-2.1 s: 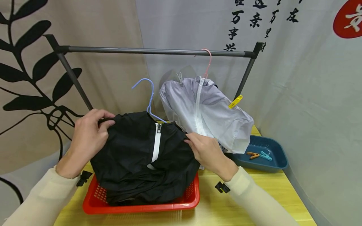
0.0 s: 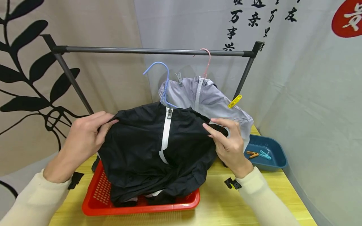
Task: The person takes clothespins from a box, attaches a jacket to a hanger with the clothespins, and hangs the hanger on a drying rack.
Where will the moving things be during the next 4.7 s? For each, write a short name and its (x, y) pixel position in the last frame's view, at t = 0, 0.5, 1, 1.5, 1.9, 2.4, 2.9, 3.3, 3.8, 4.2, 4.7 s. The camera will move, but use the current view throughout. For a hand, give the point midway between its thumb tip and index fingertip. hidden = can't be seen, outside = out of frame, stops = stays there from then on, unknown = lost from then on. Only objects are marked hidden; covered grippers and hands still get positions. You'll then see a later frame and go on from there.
black jacket with white zipper: (156, 151) (159, 151) (158, 153) (161, 155) (161, 154) (158, 155) (156, 155) stops
blue hanger: (166, 91) (169, 93) (171, 96) (174, 98) (174, 98) (167, 98) (164, 98) (163, 99) (164, 101) stops
left hand: (113, 124) (112, 125) (111, 123) (118, 130) (116, 132) (109, 134) (108, 135) (105, 136) stops
right hand: (204, 129) (208, 123) (208, 133) (210, 136) (211, 134) (235, 129) (264, 123) (256, 134) (250, 150) (248, 155) (249, 158)

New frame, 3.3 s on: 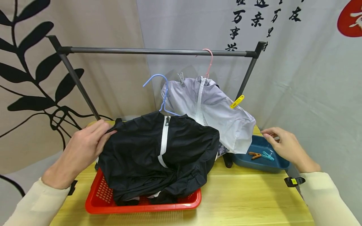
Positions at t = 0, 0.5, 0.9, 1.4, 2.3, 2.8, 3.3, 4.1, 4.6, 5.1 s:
blue hanger: (165, 99) (166, 101) (166, 101) (166, 102) (166, 101) (166, 102) (166, 103) (169, 104) stops
orange clothespin: (256, 156) (256, 156) (256, 156) (255, 158) (256, 147) (264, 141) (269, 134) (233, 137) (203, 133) (185, 129)
right hand: (259, 135) (253, 151) (251, 156) (252, 159) (252, 149) (259, 142) (263, 134) (229, 133) (200, 131) (182, 127)

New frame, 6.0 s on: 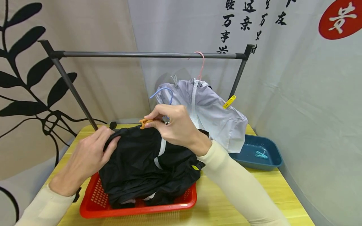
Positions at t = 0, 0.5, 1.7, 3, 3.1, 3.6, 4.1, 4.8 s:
blue hanger: (171, 100) (170, 106) (169, 108) (166, 109) (166, 109) (164, 109) (164, 108) (161, 108)
orange clothespin: (145, 123) (131, 127) (127, 127) (125, 129) (125, 128) (123, 129) stops
right hand: (142, 124) (125, 125) (121, 127) (174, 136) (180, 136) (214, 131) (236, 124) (250, 123)

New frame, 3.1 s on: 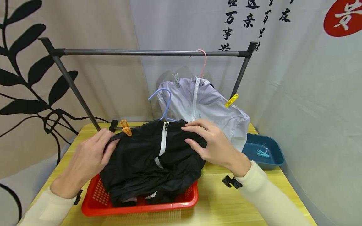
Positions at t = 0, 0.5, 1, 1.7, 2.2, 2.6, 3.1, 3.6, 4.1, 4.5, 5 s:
turquoise clothespin: (263, 154) (263, 154) (263, 154) (263, 154) (263, 154) (263, 154) (263, 154) (260, 154) (258, 153) stops
right hand: (182, 135) (216, 130) (239, 123) (252, 122) (251, 132) (249, 140) (250, 149) (251, 151) stops

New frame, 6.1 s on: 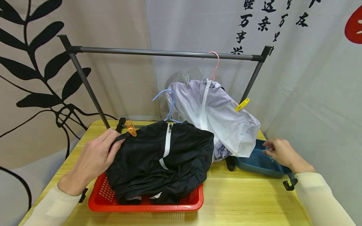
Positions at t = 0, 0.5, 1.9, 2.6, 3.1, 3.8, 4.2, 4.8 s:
turquoise clothespin: (269, 153) (270, 146) (250, 136) (225, 136) (217, 135) (212, 131) (211, 129) (207, 128)
right hand: (261, 149) (266, 143) (254, 135) (227, 136) (220, 135) (214, 128) (213, 126) (210, 125)

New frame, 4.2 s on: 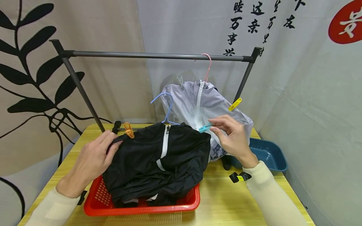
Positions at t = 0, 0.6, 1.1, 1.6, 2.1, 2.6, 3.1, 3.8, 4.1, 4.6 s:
blue hanger: (169, 112) (169, 112) (169, 112) (169, 112) (168, 111) (169, 110) (169, 109) (169, 109) (171, 109) (174, 107)
orange clothespin: (128, 131) (128, 130) (128, 130) (128, 130) (127, 129) (127, 128) (128, 128) (129, 127) (134, 124) (138, 121)
turquoise clothespin: (205, 128) (202, 127) (199, 129) (198, 130) (199, 128) (201, 128) (203, 129) (206, 130) (207, 131) (209, 130)
left hand: (115, 144) (116, 142) (116, 142) (116, 141) (115, 141) (115, 140) (116, 139) (117, 138) (112, 136) (98, 152)
right hand: (207, 126) (204, 125) (201, 126) (199, 127) (200, 125) (197, 135) (196, 137) (199, 138) (200, 138) (202, 139)

